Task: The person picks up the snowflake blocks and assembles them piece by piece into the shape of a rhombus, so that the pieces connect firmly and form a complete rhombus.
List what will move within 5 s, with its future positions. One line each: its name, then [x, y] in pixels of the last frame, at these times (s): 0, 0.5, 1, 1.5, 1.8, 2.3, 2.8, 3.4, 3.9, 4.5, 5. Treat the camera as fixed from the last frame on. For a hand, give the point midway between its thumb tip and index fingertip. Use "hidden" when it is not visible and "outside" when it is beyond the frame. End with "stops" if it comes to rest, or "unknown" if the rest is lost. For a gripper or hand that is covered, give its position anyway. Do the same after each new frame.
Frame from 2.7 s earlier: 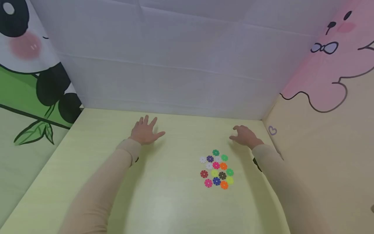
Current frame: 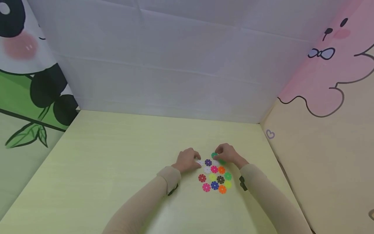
white snowflake block: [200, 162] [200, 162] [195, 160] [191, 156] [190, 155] [189, 154] [188, 156] stops
teal green snowflake block: [214, 155] [215, 155] [215, 154] [209, 154] [203, 153] [197, 154] [194, 156] stops
left hand: [196, 162] [195, 162] [190, 159] [186, 155] [184, 153] [183, 153] [182, 154] [182, 155] stops
right hand: [209, 155] [210, 154] [210, 153] [204, 153] [199, 153] [193, 154] [190, 156] [188, 156] stops

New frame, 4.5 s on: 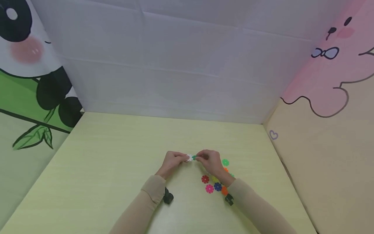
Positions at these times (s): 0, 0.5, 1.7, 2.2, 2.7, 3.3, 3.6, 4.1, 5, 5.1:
right hand: [190, 157] [190, 157] [189, 155] [188, 155] [189, 154] [207, 154] [214, 157] [219, 160] stops

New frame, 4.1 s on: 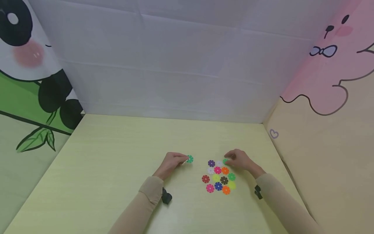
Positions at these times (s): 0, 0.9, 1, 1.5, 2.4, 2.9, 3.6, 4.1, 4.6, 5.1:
light green snowflake block: [226, 161] [225, 162] [225, 162] [226, 161] [212, 154] [199, 156] [195, 158] [194, 158] stops
right hand: [219, 159] [219, 160] [220, 160] [220, 161] [207, 153] [194, 155] [191, 157] [190, 158] stops

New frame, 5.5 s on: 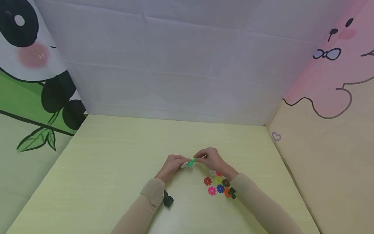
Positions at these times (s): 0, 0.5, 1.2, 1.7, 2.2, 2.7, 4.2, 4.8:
right hand: [189, 159] [189, 159] [189, 157] [188, 158] [194, 156] [206, 159] [208, 165] [209, 163]

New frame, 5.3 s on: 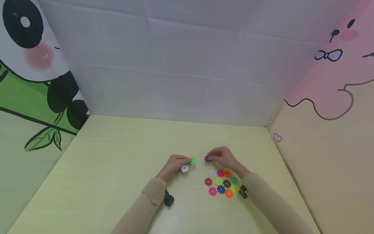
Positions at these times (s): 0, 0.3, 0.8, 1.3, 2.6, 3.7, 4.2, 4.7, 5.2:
purple snowflake block: [207, 159] [203, 158] [199, 159] [197, 159] stops
right hand: [203, 157] [198, 156] [195, 157] [194, 158] stops

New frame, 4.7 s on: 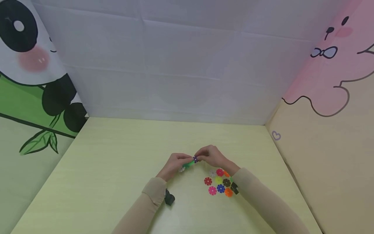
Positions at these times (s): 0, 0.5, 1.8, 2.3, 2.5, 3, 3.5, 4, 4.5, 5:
white snowflake block: hidden hidden [220, 165] [220, 165] [220, 165] [222, 164] [221, 163] [218, 159] [208, 157] [202, 159]
right hand: [191, 157] [190, 157] [209, 160] [213, 163] [213, 163] [214, 164] [214, 163] [212, 159] [203, 156] [197, 158]

